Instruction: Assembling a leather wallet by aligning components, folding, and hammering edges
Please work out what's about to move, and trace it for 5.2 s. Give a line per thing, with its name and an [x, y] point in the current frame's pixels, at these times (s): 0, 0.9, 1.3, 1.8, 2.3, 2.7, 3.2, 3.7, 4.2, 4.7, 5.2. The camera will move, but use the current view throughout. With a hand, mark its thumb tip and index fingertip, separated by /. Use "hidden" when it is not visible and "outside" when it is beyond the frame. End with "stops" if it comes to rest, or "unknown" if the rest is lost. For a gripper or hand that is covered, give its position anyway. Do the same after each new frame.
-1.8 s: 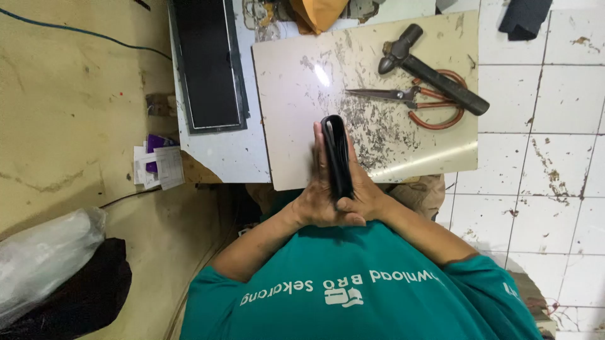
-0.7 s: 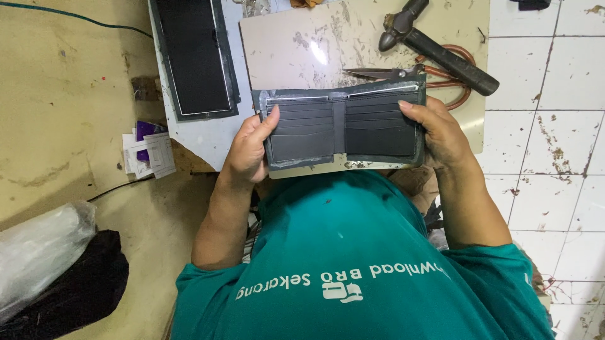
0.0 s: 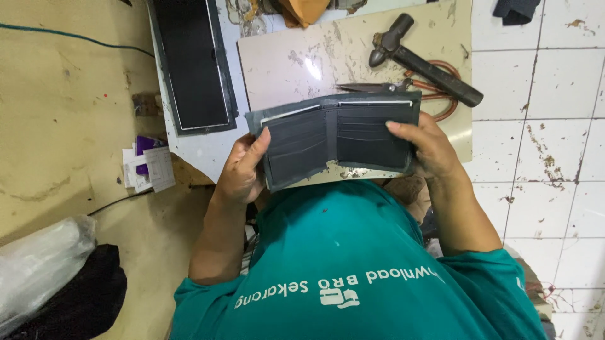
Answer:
black bifold leather wallet: [332, 134] [340, 132] [343, 133] [359, 126] [374, 124] [546, 65] [547, 42] hidden hidden hidden hidden
left hand: [267, 128]/[286, 127] [286, 159]/[297, 152] [295, 160]/[301, 146] [290, 151]/[300, 135] [298, 139]/[308, 125] [328, 117]/[319, 83] [355, 103]/[349, 68] [362, 100]/[353, 62] [362, 102]/[350, 71] [218, 58]/[171, 48] [210, 58]/[154, 51]
right hand: [392, 121]/[385, 113] [392, 128]/[382, 115] [394, 131]/[391, 118] [411, 130]/[410, 108] [425, 137]/[424, 128] [603, 112]/outside [583, 53]/[586, 35] [436, 82]/[433, 84] [508, 22]/[505, 11] [403, 55]/[403, 28] [406, 80]/[412, 63]

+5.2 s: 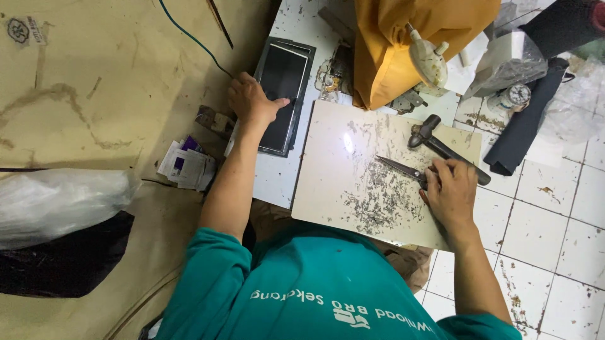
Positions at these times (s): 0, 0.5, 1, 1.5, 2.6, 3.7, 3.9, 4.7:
black wallet shell with white-lined border: [276, 97] [265, 87] [351, 168] stops
scissors with red-brown handles: [422, 178] [422, 182] [430, 234] [393, 241] [385, 242] [375, 247] stops
left hand: [285, 101]/[248, 81] [257, 91]/[264, 79] [350, 171]/[355, 156] [365, 169]/[360, 144] stops
right hand: [426, 171]/[434, 161] [425, 203]/[433, 172] [416, 252]/[418, 230] [402, 252]/[379, 251] [384, 254]/[373, 246] [374, 261]/[366, 254] [372, 259]/[370, 262] [370, 258]/[370, 261]

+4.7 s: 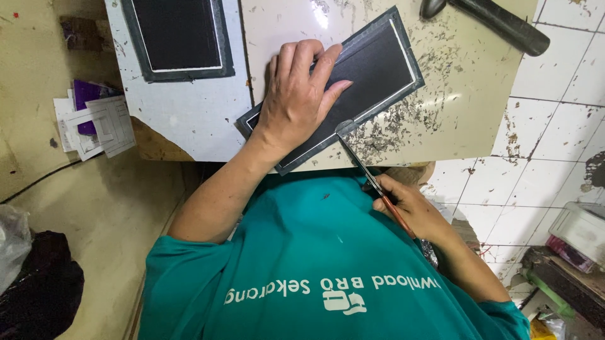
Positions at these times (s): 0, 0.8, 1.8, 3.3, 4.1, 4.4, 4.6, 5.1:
scissors with red-brown handles: [374, 183] [373, 184] [441, 90] stops
left hand: [349, 81]/[337, 49] [350, 81]/[336, 49] [320, 57]/[315, 53] [333, 124]/[323, 126] [331, 123]/[322, 125] stops
right hand: [372, 204]/[371, 200] [370, 205]/[366, 197] [349, 128]/[342, 122] [364, 130]/[349, 120] [347, 144]/[342, 119] [342, 157]/[337, 127] [340, 158]/[337, 125] [337, 159]/[336, 127]

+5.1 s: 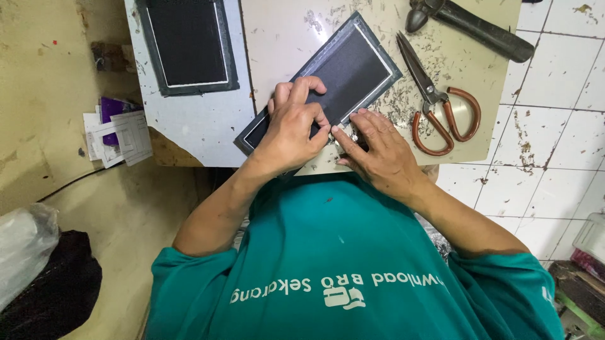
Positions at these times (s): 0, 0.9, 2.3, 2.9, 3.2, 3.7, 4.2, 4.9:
ball-peen hammer: [467, 25] [467, 25] [456, 41] [380, 147] [373, 155] [367, 156] [374, 146] [478, 77]
left hand: [326, 131]/[319, 132] [322, 132]/[316, 128] [326, 130]/[316, 126] [322, 132]/[316, 124] [315, 129]/[316, 121] [313, 129]/[317, 118] [318, 133]/[319, 117] [320, 122]/[315, 104]
right hand: [336, 163]/[334, 133] [333, 162]/[331, 133] [440, 29]/[444, 20] [363, 144]/[358, 121] [359, 153]/[352, 129] [346, 154]/[342, 131] [355, 145]/[354, 120] [453, 66]/[470, 44]

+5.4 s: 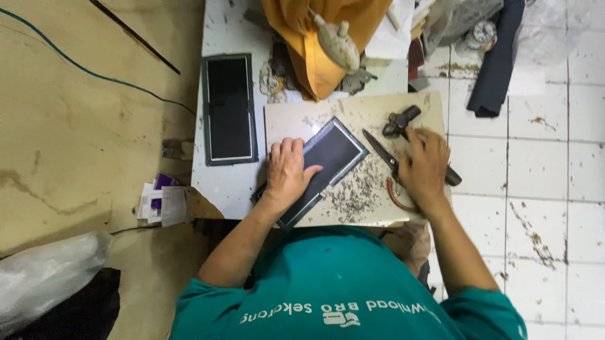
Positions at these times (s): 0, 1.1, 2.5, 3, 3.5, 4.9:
black card-slot wallet insert: hidden outside outside outside outside [384, 184]
left hand: [319, 171]/[303, 148] [297, 154]/[286, 142] [303, 158]/[290, 140] [305, 157]/[291, 139] [304, 158]/[291, 139] [301, 229]/[307, 189]
right hand: [400, 150]/[407, 129] outside outside outside outside [389, 164]/[397, 154]

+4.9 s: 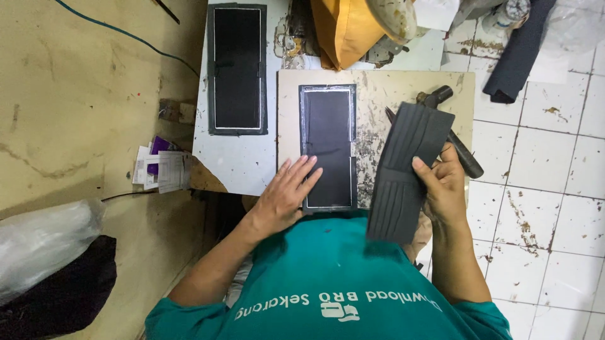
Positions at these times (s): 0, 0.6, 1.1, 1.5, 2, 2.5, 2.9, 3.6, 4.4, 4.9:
black wallet shell with white-lined border: [328, 148] [336, 188] [341, 190] [344, 185] stops
black card-slot wallet insert: [407, 174] [382, 195] [339, 205] [342, 199] [344, 195] [342, 196] [342, 197] [342, 193] stops
left hand: [309, 212]/[320, 171] [313, 236]/[324, 221] [320, 169]/[315, 172] [327, 161]/[320, 170] [326, 159]/[321, 168] [326, 158]/[320, 168] [327, 156]/[321, 168] [326, 157]/[319, 168] [322, 160]/[315, 170] [323, 158]/[323, 143]
right hand: [416, 153]/[426, 143] [389, 168]/[393, 150] [351, 183]/[352, 176] [357, 179]/[366, 150] [354, 172]/[355, 144] [353, 175]/[354, 150] [354, 178]/[355, 153] [350, 168]/[352, 137] [351, 173]/[354, 144] [351, 172]/[353, 144]

